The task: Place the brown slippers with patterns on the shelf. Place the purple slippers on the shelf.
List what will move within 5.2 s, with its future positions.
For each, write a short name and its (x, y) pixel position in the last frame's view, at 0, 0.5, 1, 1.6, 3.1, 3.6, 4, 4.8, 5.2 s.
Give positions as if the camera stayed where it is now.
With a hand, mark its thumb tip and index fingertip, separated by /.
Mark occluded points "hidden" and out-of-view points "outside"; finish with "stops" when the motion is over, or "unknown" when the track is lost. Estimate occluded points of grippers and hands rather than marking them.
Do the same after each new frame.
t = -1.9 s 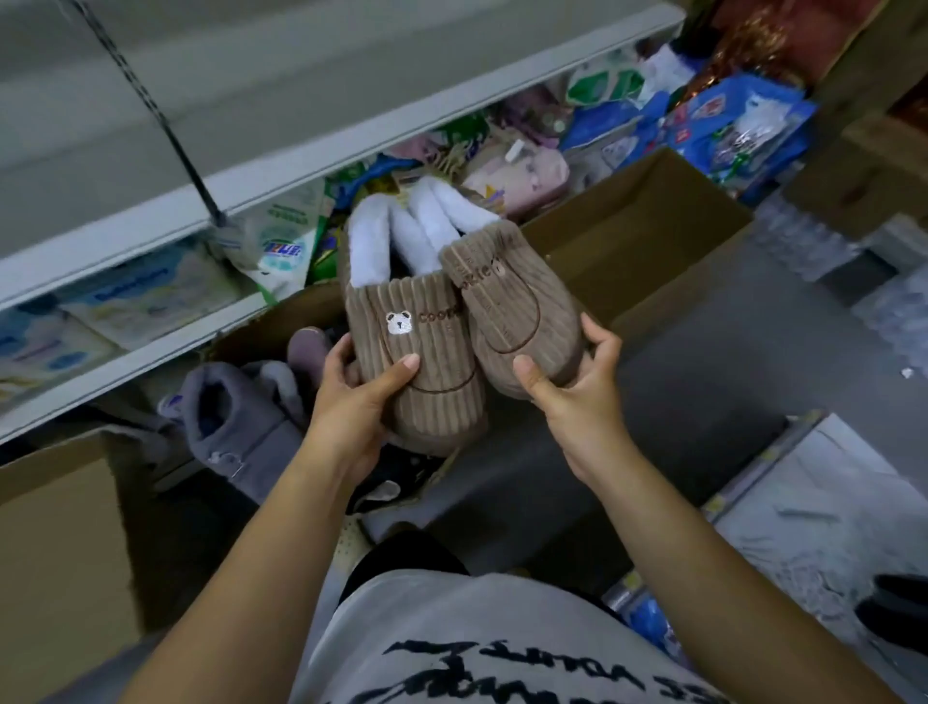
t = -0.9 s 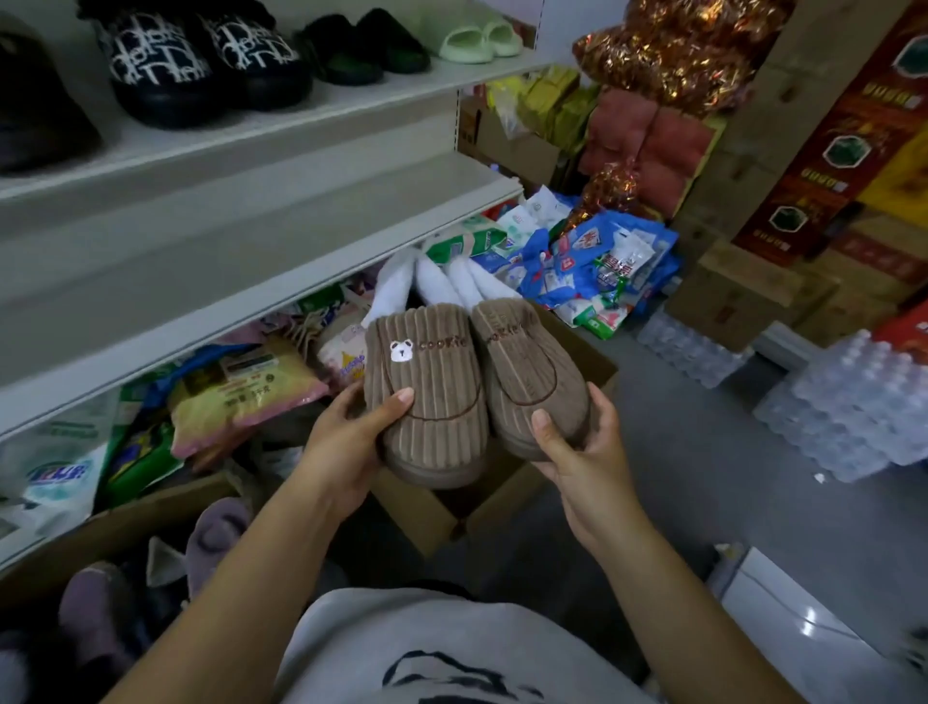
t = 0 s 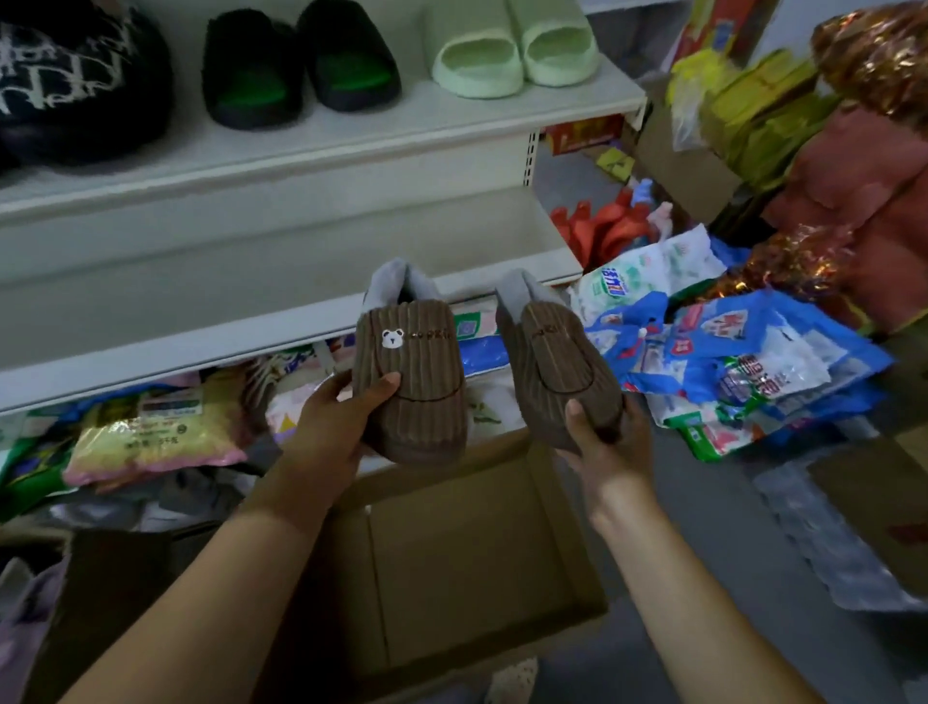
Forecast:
brown ribbed slipper with bear patch: (409, 366) (454, 290) (445, 275) (439, 240) (450, 222) stops
brown ribbed slipper with lettering: (558, 363) (525, 264) (517, 245) (508, 224) (502, 231) (502, 231) hidden hidden hidden
purple ribbed slipper with rabbit patch: (1, 645) (1, 645) (1, 645) (1, 645) (1, 645) (1, 645) (1, 645) outside (35, 636)
left hand: (399, 376)/(384, 367) (449, 279)/(421, 288) (473, 329)/(435, 275) (457, 292)/(413, 250) (327, 482)/(296, 433) outside outside outside outside
right hand: (565, 390)/(604, 382) (521, 293)/(552, 288) (512, 303)/(554, 270) (505, 279)/(545, 236) (408, 444)/(415, 368) outside/(28, 657) outside outside outside/(9, 626)

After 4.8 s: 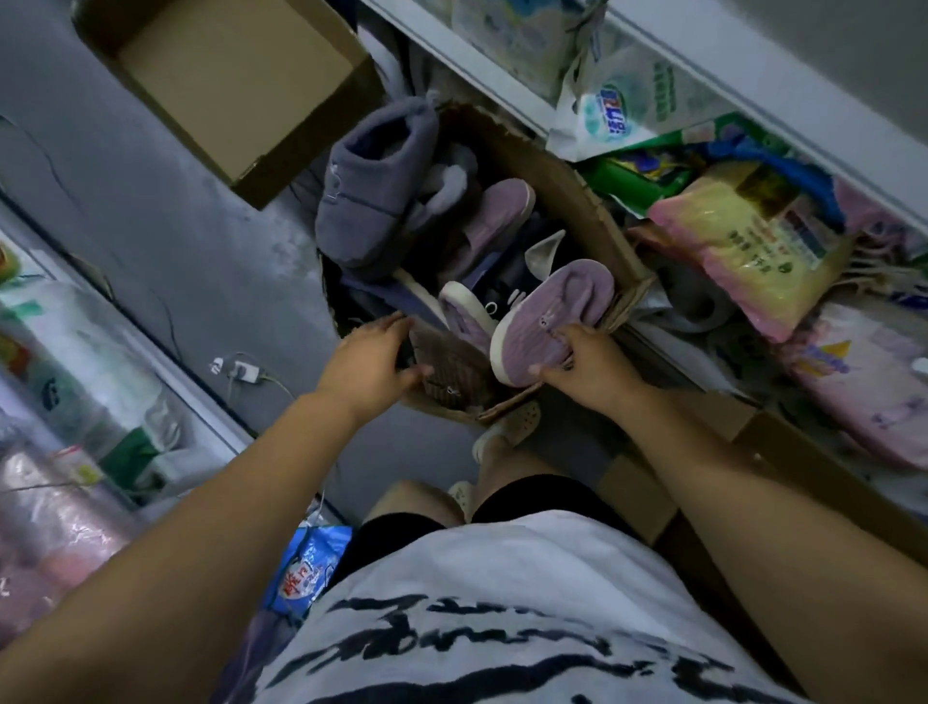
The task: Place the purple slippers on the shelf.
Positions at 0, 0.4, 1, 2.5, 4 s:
purple ribbed slipper with bear patch: (467, 312) (475, 308) (472, 318) (449, 153) (432, 96)
purple ribbed slipper with rabbit patch: (551, 321) (551, 315) (547, 314) (494, 279) (488, 296)
left hand: (428, 370)/(408, 320) (462, 305)/(455, 276) (455, 313)/(456, 293) (394, 191)/(407, 185) (372, 124)/(382, 117)
right hand: (532, 371)/(552, 334) (530, 324)/(558, 301) (533, 310)/(559, 300) (529, 240)/(551, 218) (503, 256)/(524, 245)

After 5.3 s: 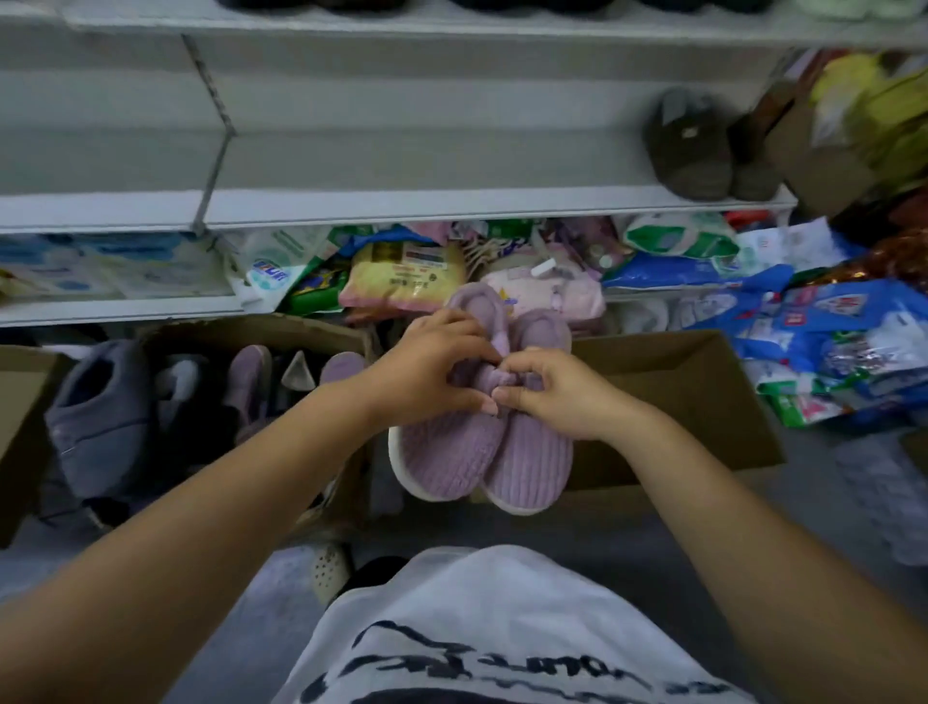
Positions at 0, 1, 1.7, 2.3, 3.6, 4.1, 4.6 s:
purple ribbed slipper with bear patch: (450, 414) (539, 313) (512, 176) (514, 171) (522, 172) stops
purple ribbed slipper with rabbit patch: (532, 428) (621, 332) (565, 178) (568, 172) (432, 362) (235, 444) (225, 466)
purple ribbed slipper with bear patch: (342, 369) (342, 369) (342, 369) (342, 369) (342, 369) (342, 369) (328, 399)
left hand: (496, 412)/(497, 363) (552, 281)/(555, 276) (511, 170)/(494, 143) (525, 212)/(498, 179) (431, 357)/(419, 361) (249, 437)/(216, 452) (265, 450)/(202, 495)
right hand: (493, 395)/(496, 400) (626, 306)/(611, 287) (568, 168)/(563, 152) (548, 212)/(596, 181) (477, 416)/(480, 348) (364, 407)/(366, 392) (324, 391)/(314, 361)

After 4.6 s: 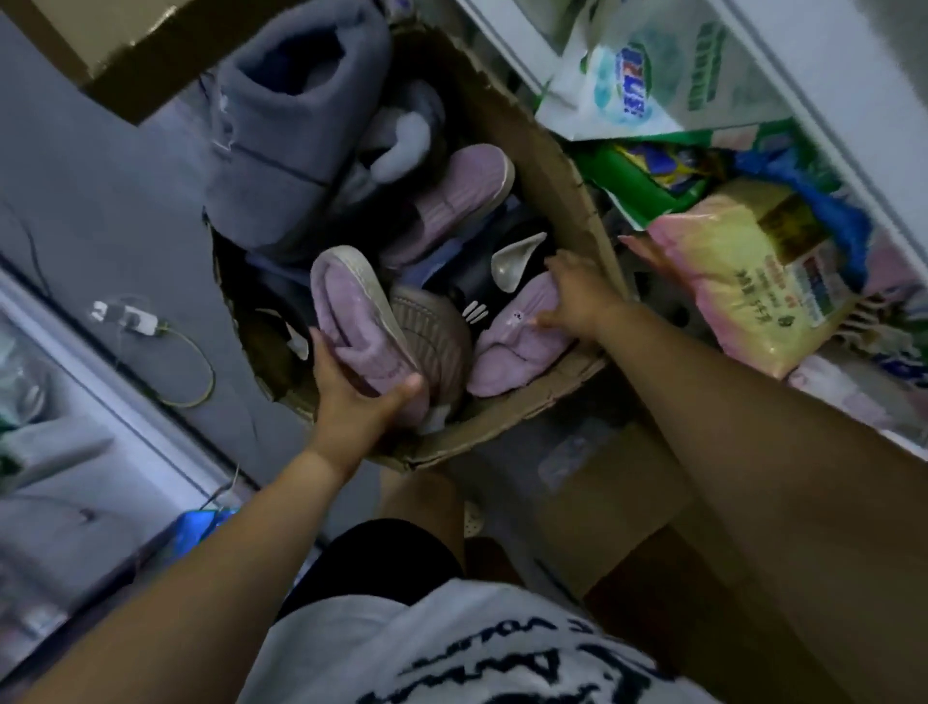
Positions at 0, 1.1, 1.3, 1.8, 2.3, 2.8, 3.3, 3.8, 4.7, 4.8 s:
purple ribbed slipper with rabbit patch: (368, 331) (372, 359) stops
purple ribbed slipper with bear patch: (522, 337) (700, 426) (874, 583) outside outside outside outside outside outside outside
left hand: (418, 373)/(325, 327) (667, 452)/(573, 405) (894, 625)/(822, 540) outside outside outside outside outside outside outside
right hand: (527, 323)/(551, 261) (788, 469)/(817, 443) (904, 679)/(907, 603) outside outside outside outside outside outside outside

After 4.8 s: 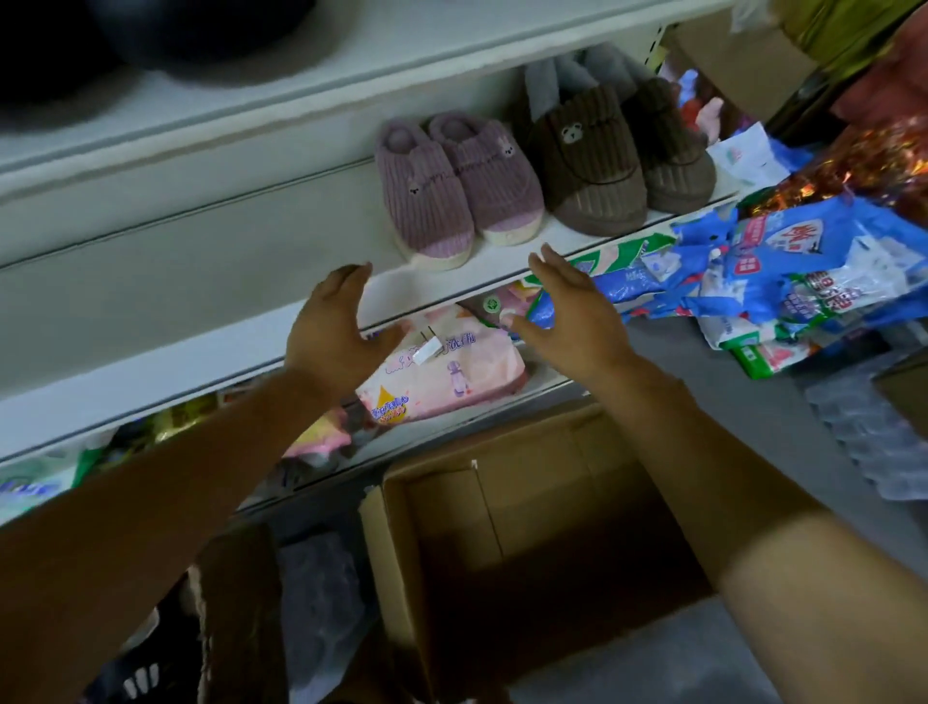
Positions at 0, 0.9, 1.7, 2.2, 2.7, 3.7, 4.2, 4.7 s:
purple ribbed slipper with lettering: (73, 622) (73, 622) (73, 622) (73, 622) (78, 642) (43, 693) outside outside
left hand: (404, 325)/(365, 270) outside outside outside outside outside outside outside
right hand: (509, 318)/(533, 257) outside outside outside/(46, 671) (26, 629)/(62, 590) (28, 689)/(63, 642) outside outside

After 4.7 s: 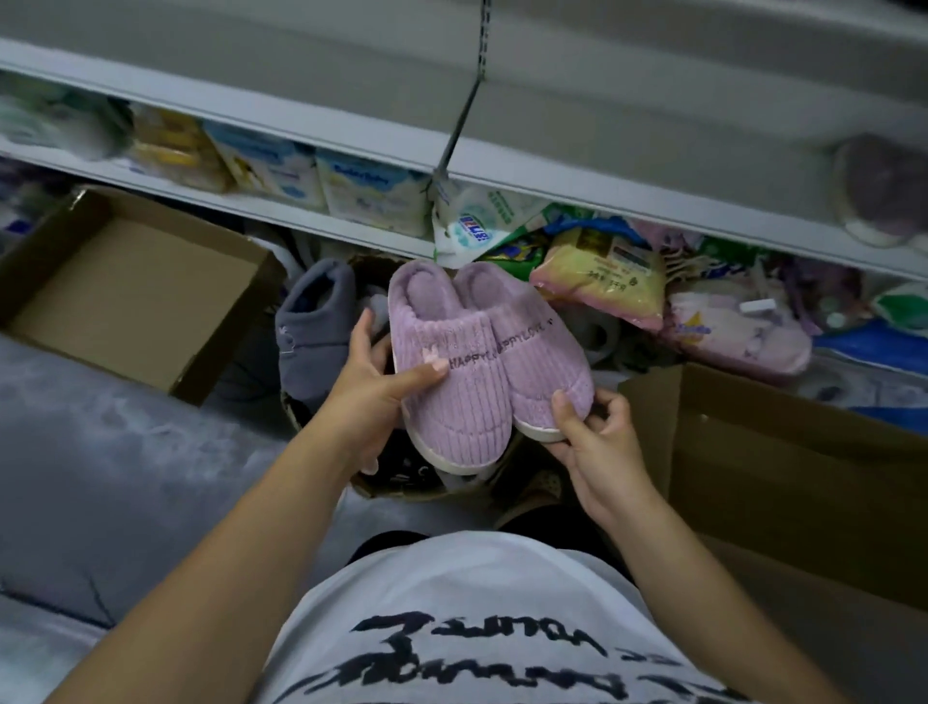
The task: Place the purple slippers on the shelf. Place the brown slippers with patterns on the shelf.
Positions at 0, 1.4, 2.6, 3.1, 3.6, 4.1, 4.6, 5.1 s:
purple ribbed slipper with rabbit patch: (451, 370) (690, 165) (683, 155) (683, 155) (683, 155) hidden hidden hidden
purple ribbed slipper with lettering: (531, 345) (758, 180) (746, 160) (746, 160) hidden hidden hidden hidden
left hand: (447, 368)/(374, 310) (703, 221)/(677, 183) (636, 239)/(620, 197) (418, 350)/(411, 298) (396, 410)/(382, 367) (434, 405)/(414, 379) (431, 400)/(420, 396) (427, 417)/(418, 414)
right hand: (558, 394)/(574, 387) (730, 232)/(776, 216) (694, 259)/(735, 215) (525, 366)/(553, 314) (500, 422)/(514, 375) (484, 398)/(494, 375) (487, 407)/(497, 398) (511, 403)/(517, 392)

